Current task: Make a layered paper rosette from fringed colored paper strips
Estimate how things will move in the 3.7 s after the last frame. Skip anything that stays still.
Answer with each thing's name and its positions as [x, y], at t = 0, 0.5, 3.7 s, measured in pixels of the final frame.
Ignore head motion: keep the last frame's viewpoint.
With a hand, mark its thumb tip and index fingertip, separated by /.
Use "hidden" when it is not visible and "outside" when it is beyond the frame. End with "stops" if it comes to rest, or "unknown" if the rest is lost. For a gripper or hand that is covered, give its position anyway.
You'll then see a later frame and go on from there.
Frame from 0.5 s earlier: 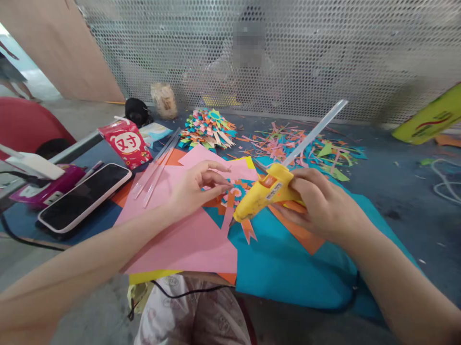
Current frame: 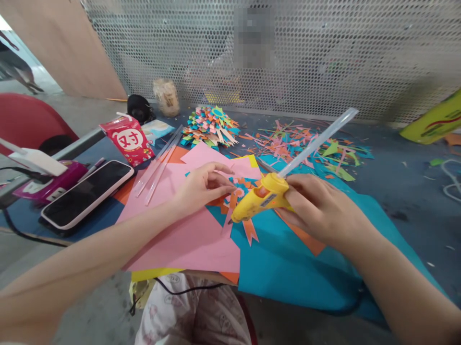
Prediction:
yellow hot glue gun: [265, 196] [265, 192] [346, 174]
right hand: [284, 197]/[279, 199] [297, 191]/[282, 194] [333, 164]/[368, 168]

